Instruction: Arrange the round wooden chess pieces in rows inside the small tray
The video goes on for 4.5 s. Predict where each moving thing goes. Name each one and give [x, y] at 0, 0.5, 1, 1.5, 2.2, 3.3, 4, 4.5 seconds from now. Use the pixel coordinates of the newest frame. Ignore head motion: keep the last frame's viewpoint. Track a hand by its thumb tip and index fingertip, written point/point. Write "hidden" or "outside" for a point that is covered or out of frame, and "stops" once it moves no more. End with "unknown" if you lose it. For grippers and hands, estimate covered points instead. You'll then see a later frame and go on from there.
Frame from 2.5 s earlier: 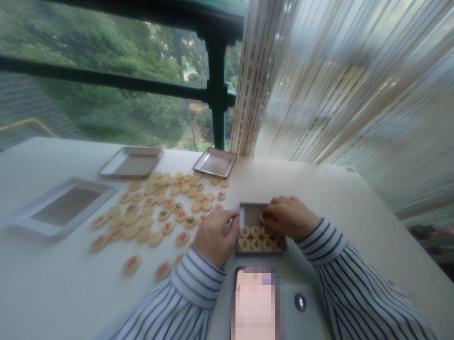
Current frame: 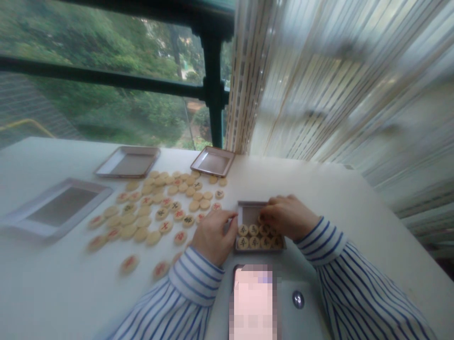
left hand: [237, 220]/[239, 217] [236, 220]/[239, 217] [236, 220]/[239, 217] [237, 220]/[239, 218] [237, 221]/[239, 218] [237, 220]/[239, 218] [233, 221]/[235, 215] [204, 229]/[206, 219]
right hand: [266, 220]/[264, 220] [265, 219]/[264, 220] [265, 219]/[264, 220] [269, 219]/[265, 215] [266, 219]/[265, 219] [272, 215]/[266, 211] [264, 215]/[262, 215] [251, 219]/[248, 219]

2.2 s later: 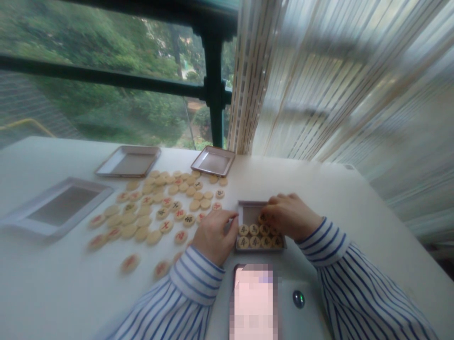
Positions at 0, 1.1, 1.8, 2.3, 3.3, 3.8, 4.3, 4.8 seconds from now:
left hand: [237, 220]/[240, 218] [237, 220]/[240, 218] [234, 220]/[236, 214] [205, 229]/[207, 219] [129, 222]/[130, 207] [131, 210]/[132, 202] [136, 204]/[134, 202] [131, 202]/[132, 193]
right hand: [266, 219]/[265, 219] [273, 214]/[266, 211] [264, 215]/[262, 214] [251, 219]/[249, 218] [196, 221]/[202, 220] [178, 222]/[182, 220] [174, 224]/[178, 223] [177, 224]/[177, 220]

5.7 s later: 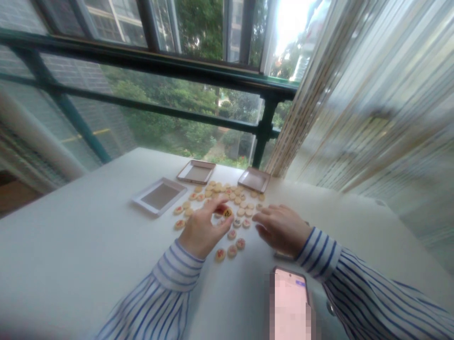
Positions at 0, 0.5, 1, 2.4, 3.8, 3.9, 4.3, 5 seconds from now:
round wooden chess piece with black character: [227, 213] [254, 225] [275, 230] [282, 227] [288, 228] stops
left hand: [231, 217]/[229, 200] [257, 230]/[256, 214] [277, 237]/[277, 218] [284, 225]/[285, 220] [275, 229]/[275, 225] stops
right hand: [259, 228]/[258, 227] [289, 230]/[283, 226] [302, 233]/[296, 230] [287, 233]/[281, 224] [290, 232]/[289, 229] stops

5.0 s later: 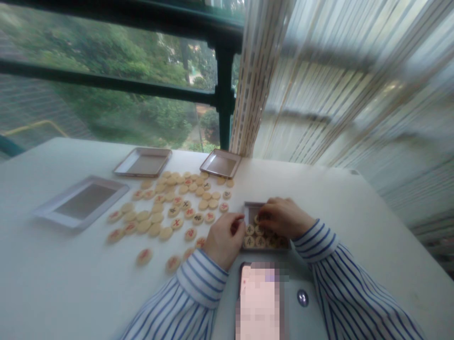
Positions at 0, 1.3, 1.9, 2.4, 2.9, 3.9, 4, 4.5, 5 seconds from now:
right hand: [260, 223]/[259, 218] [261, 222]/[258, 219] [261, 221]/[258, 219] [259, 220]/[259, 217] [257, 220]/[261, 219] [263, 219]/[264, 216] [269, 217]/[267, 214] stops

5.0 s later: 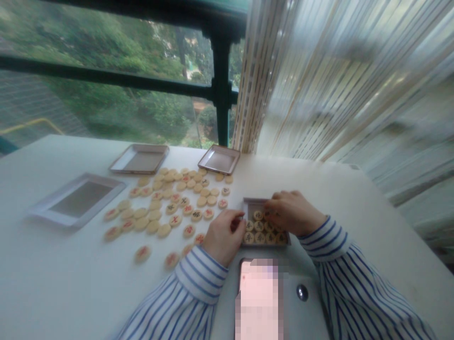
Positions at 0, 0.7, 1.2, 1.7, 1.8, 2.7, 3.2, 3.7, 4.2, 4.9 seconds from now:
left hand: [244, 222]/[245, 215] [244, 222]/[246, 216] [244, 222]/[246, 215] [245, 225]/[245, 217] [245, 226]/[246, 217] [243, 224]/[243, 215] [241, 226]/[242, 219] [244, 231]/[245, 223] [234, 246]/[237, 236] [169, 219]/[173, 211]
right hand: [267, 216]/[265, 212] [261, 217]/[259, 216] [268, 212]/[265, 205] [285, 213]/[281, 204] [288, 219]/[283, 210] [292, 219]/[287, 212] [289, 220]/[285, 214] [290, 219]/[285, 214] [291, 219]/[285, 216] [279, 222]/[273, 220]

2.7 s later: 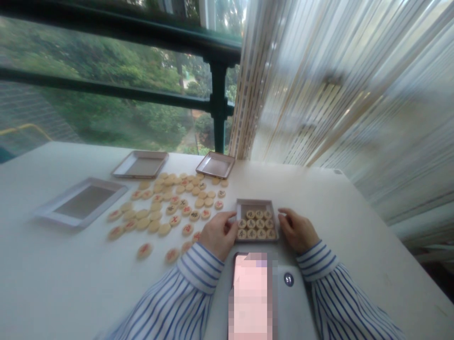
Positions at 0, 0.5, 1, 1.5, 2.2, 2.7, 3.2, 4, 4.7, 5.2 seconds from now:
left hand: [237, 223]/[237, 215] [236, 224]/[236, 218] [238, 228]/[239, 221] [228, 240]/[231, 231] [171, 217]/[174, 211] [166, 221]/[168, 214] [146, 219]/[144, 211] [157, 228]/[158, 222] [192, 221]/[198, 210] [194, 219]/[200, 209]
right hand: [281, 217]/[278, 212] [279, 218]/[275, 214] [280, 217]/[276, 214] [280, 217]/[275, 215] [268, 218]/[264, 217] [257, 207]/[254, 207] [239, 214]/[234, 211] [240, 218]/[235, 216] [227, 219]/[223, 216] [224, 218]/[220, 215]

